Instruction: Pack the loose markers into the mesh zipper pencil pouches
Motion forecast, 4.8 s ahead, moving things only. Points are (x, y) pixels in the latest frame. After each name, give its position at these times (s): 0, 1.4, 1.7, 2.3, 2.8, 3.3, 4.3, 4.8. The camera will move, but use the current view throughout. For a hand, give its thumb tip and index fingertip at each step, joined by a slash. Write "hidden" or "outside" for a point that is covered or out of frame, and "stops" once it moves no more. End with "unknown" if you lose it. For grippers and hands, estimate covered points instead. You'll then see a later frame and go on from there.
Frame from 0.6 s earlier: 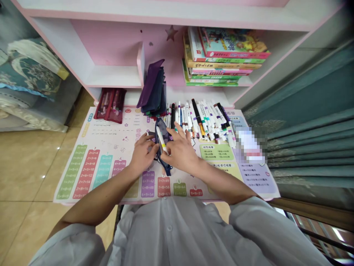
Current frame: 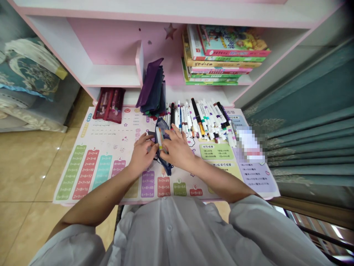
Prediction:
white marker with green tip: hidden hidden (178, 122) (162, 140) (163, 137) (165, 140) hidden hidden
right hand: (163, 149)/(164, 150) (188, 124)/(192, 128) (183, 137)/(187, 144) (166, 154)/(168, 157) (165, 146)/(168, 149) (186, 130)/(190, 133) (171, 149)/(174, 155) (164, 149)/(164, 148)

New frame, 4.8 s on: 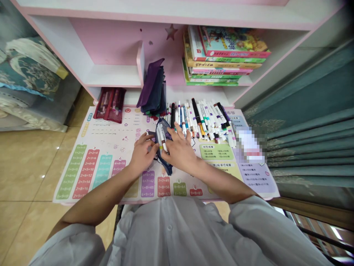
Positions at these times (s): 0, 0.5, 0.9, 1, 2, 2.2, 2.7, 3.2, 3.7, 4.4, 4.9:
navy mesh zipper pouch: (164, 145) (164, 145) (165, 145) (165, 145) (164, 145) (164, 145) (164, 145) (164, 145) (163, 145) (158, 155) (167, 144)
white marker with dark red band: hidden hidden hidden hidden (177, 123) (168, 134) (163, 139) (162, 136) hidden hidden hidden
left hand: (157, 144)/(156, 150) (157, 144)/(156, 150) (157, 144)/(156, 150) (157, 144)/(156, 150) (157, 144)/(156, 150) (158, 144)/(156, 150) (157, 144)/(156, 150) (157, 144)/(156, 150) (154, 143)/(154, 147) (155, 149)/(156, 152) (151, 151)/(151, 149)
right hand: (165, 149)/(165, 148) (165, 145)/(167, 146) (185, 129)/(188, 130) (185, 129)/(188, 130) (179, 137)/(180, 140) (173, 148)/(174, 152) (165, 152)/(165, 152) (162, 149)/(164, 150) (174, 139)/(172, 143) (167, 152)/(166, 160) (182, 144)/(184, 151)

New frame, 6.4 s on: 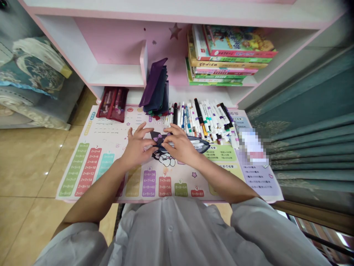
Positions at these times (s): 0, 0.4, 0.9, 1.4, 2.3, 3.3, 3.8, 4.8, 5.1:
right hand: (163, 143)/(164, 148) (163, 143)/(166, 148) (165, 143)/(168, 148) (167, 143)/(170, 148) (170, 142)/(173, 148) (173, 142)/(175, 149) (176, 140)/(178, 147) (181, 139)/(183, 146) (184, 139)/(185, 146)

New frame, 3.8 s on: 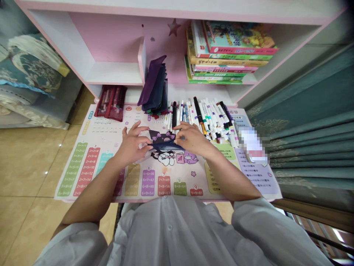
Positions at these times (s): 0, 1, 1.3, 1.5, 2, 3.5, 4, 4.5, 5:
left hand: (150, 146)/(150, 148) (148, 146)/(148, 147) (148, 145)/(147, 147) (147, 145)/(146, 147) (148, 146)/(147, 147) (143, 143)/(143, 144) stops
right hand: (175, 140)/(177, 146) (180, 138)/(182, 146) (183, 138)/(184, 145) (184, 138)/(186, 145) (184, 138)/(185, 144) (192, 136)/(195, 143) (196, 136)/(197, 142) (196, 135)/(199, 142) (197, 134)/(198, 140)

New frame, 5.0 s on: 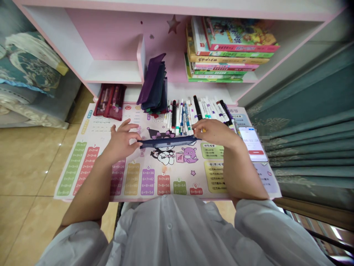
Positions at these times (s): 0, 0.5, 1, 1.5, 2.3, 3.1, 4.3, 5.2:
navy mesh zipper pouch: (169, 141) (168, 141) (168, 142) (158, 144) (140, 150) (123, 114) (132, 104) (132, 104)
purple mesh zipper pouch: (150, 78) (150, 78) (150, 78) (150, 78) (150, 78) (150, 78) (151, 78) (170, 121)
left hand: (140, 142)/(140, 144) (139, 142)/(139, 144) (139, 143)/(139, 145) (141, 145)/(139, 146) (120, 149)/(121, 154) (118, 116)/(121, 118) (144, 96)/(140, 108) (140, 131)/(137, 135)
right hand: (197, 133)/(198, 139) (200, 133)/(200, 138) (200, 132)/(201, 137) (180, 139)/(175, 141) (170, 145)/(166, 145) (154, 160)/(152, 161) (154, 162)/(152, 163) (170, 153)/(166, 150)

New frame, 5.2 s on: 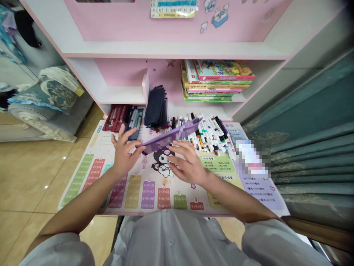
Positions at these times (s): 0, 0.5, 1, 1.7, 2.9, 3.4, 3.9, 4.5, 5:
purple mesh zipper pouch: (168, 136) (168, 153) stops
left hand: (143, 144)/(141, 148) (146, 152)/(143, 154) (178, 160)/(170, 155) (178, 153)/(176, 155) (172, 154)/(170, 158) (170, 154)/(168, 158) (167, 153)/(166, 157) (164, 153)/(161, 157) (161, 153)/(160, 157)
right hand: (170, 164)/(166, 161) (185, 153)/(186, 148) (184, 154)/(183, 154) (184, 155)/(183, 156) (184, 155)/(184, 158) (185, 155)/(185, 157) stops

